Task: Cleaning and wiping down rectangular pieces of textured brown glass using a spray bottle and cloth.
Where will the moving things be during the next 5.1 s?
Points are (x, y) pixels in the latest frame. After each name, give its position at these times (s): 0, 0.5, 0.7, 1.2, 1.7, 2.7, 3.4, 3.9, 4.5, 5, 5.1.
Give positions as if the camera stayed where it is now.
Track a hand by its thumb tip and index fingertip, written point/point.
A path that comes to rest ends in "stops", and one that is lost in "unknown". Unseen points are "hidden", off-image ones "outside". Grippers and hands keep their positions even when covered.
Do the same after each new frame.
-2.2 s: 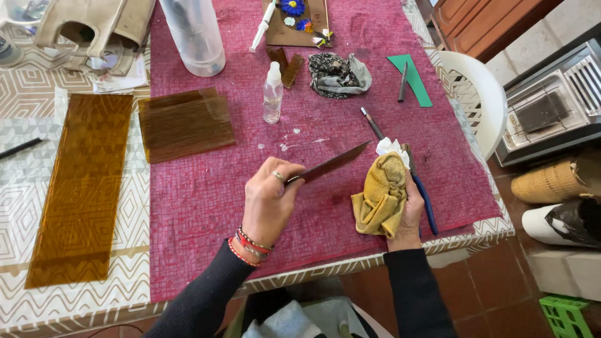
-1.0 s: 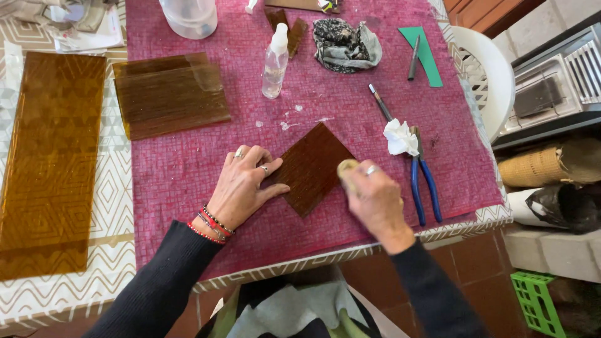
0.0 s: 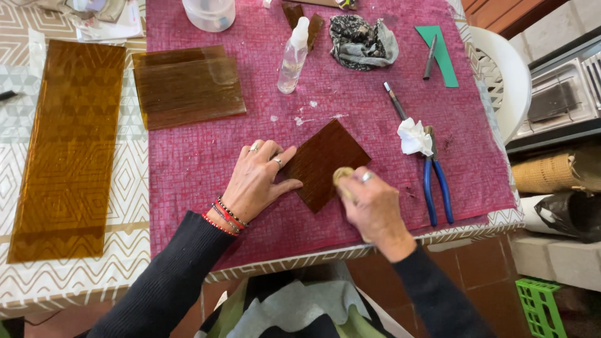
yellow cloth: (344, 178) (366, 191) (332, 141) (342, 122) (359, 186) (472, 60) (388, 77) stops
crumpled white tissue: (414, 137) (414, 137) (414, 137) (414, 137) (414, 137) (414, 137) (420, 130) (353, 162) (366, 148) (349, 149) (358, 144)
left hand: (300, 186)/(293, 156) (264, 166)/(279, 126) (260, 168)/(273, 123) (269, 170)/(281, 126) (264, 171)/(278, 129) (327, 212)/(307, 148) (320, 217)/(302, 149) (281, 169)/(285, 147) (278, 165)/(285, 151) stops
right hand: (331, 191)/(331, 186) (311, 167)/(312, 165) (327, 147)/(324, 144) (338, 124)/(337, 119) (313, 180)/(309, 170) (530, 51)/(518, 34) (419, 143)/(430, 128) (354, 173)/(354, 162) (365, 153)/(366, 146) (354, 159)/(349, 149) (360, 148)/(357, 140)

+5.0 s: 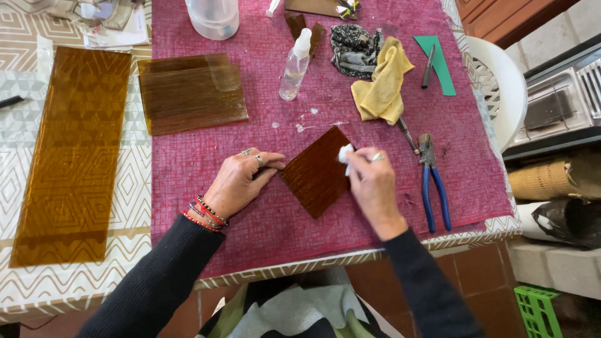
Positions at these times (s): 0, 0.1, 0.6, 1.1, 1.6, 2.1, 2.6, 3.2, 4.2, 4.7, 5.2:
crumpled white tissue: (346, 154) (353, 149) (325, 141) (324, 138) (331, 134) (329, 142) (334, 163) (335, 185) (341, 196) (331, 201) (328, 206)
left hand: (275, 169)/(282, 156) (275, 170)/(281, 155) (269, 168)/(272, 137) (269, 169)/(274, 141) (269, 167)/(274, 143) (268, 166)/(274, 142) (268, 168)/(274, 144) (279, 177)/(287, 149) (286, 190)/(289, 183) stops
right hand: (350, 164)/(346, 155) (356, 153)/(354, 146) (332, 147)/(329, 139) (330, 146)/(328, 139) (334, 141)/(331, 133) (335, 150)/(331, 141) (338, 174)/(332, 165) (338, 197)/(337, 184) (336, 208)/(331, 195) (335, 212)/(329, 199) (333, 222)/(323, 206)

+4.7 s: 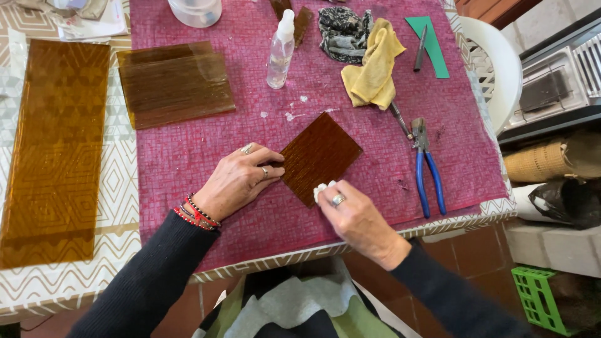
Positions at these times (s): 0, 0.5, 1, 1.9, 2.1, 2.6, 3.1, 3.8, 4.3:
small textured brown glass rectangle: (318, 159) (318, 159) (318, 159) (318, 159) (321, 156) (327, 151) (299, 143) (317, 175) (317, 175)
crumpled white tissue: (322, 191) (319, 195) (330, 178) (395, 133) (394, 148) (390, 154) (385, 157) (361, 153) (362, 145)
left hand: (277, 181)/(280, 174) (279, 182)/(281, 175) (278, 182)/(281, 174) (296, 196)/(290, 168) (318, 209)/(300, 151) (316, 200)/(297, 162) (255, 129)/(257, 135) (263, 278)/(263, 261) (304, 197)/(333, 166)
right hand: (329, 202)/(322, 188) (327, 212)/(316, 196) (338, 198)/(327, 183) (395, 136)/(394, 125) (400, 147)/(399, 140) (401, 153)/(398, 138) (395, 156)/(390, 141) (367, 158)/(363, 144) (368, 146)/(366, 131)

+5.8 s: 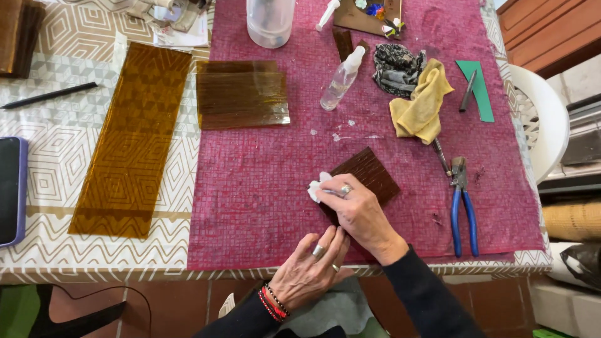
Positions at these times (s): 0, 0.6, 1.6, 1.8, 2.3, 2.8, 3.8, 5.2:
crumpled white tissue: (317, 188) (351, 160) (328, 175) (325, 177) (362, 178) (346, 215) (350, 217) (336, 181)
right hand: (335, 194)/(320, 185) (352, 174)/(341, 166) (331, 187)/(321, 180) (337, 186)/(324, 179) (364, 190)/(354, 185) (360, 222)/(349, 215) (355, 237)/(346, 221) (343, 193)/(334, 185)

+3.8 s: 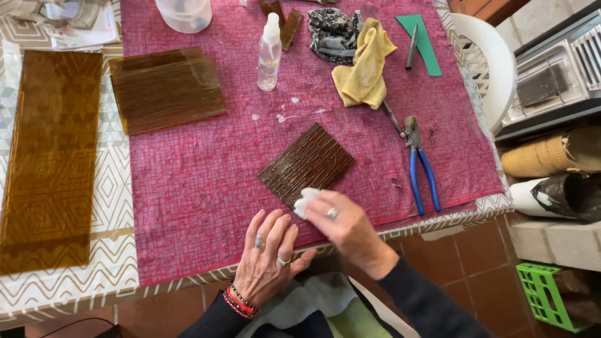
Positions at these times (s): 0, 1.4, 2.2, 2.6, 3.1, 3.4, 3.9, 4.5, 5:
crumpled white tissue: (305, 202) (286, 168) (267, 170) (271, 165) (271, 179) (312, 159) (292, 202) (348, 163) (348, 157)
left hand: (312, 249)/(294, 225) (308, 252)/(299, 226) (310, 255)/(301, 228) (312, 257)/(302, 229) (309, 257)/(300, 231) (309, 256)/(301, 231) (306, 254)/(298, 233) (308, 251)/(295, 237) (311, 252)/(296, 226)
right hand: (313, 222)/(301, 207) (296, 178)/(285, 172) (287, 168)/(271, 163) (281, 174)/(269, 169) (284, 184)/(274, 178) (317, 169)/(310, 164) (303, 205)/(298, 199) (345, 175)/(344, 168) (346, 162)/(347, 157)

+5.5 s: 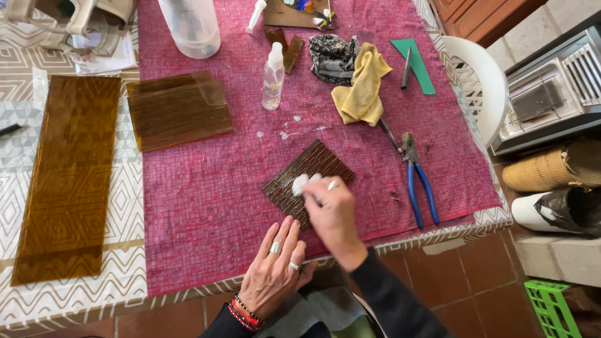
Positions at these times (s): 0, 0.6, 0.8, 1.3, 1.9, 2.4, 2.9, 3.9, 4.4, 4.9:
small textured brown glass rectangle: (305, 180) (305, 180) (305, 180) (305, 180) (305, 180) (324, 189) (324, 183) (63, 147) (64, 150) (58, 144)
crumpled white tissue: (302, 183) (320, 147) (274, 178) (271, 178) (342, 152) (377, 169) (383, 174) (366, 167) stops
left hand: (313, 262)/(296, 242) (310, 262)/(295, 245) (311, 264)/(296, 242) (311, 261)/(296, 244) (306, 237)/(287, 211) (315, 228)/(282, 181) (288, 191)/(277, 166) (7, 176)/outside (24, 178)/outside (56, 181)/(32, 144)
right hand: (306, 191)/(303, 187) (317, 152)/(316, 151) (282, 178)/(280, 176) (276, 181)/(274, 179) (355, 155)/(345, 139) (383, 171)/(383, 162) (387, 177)/(389, 169) (372, 171)/(371, 164) (373, 174)/(373, 169) (369, 173)/(369, 168)

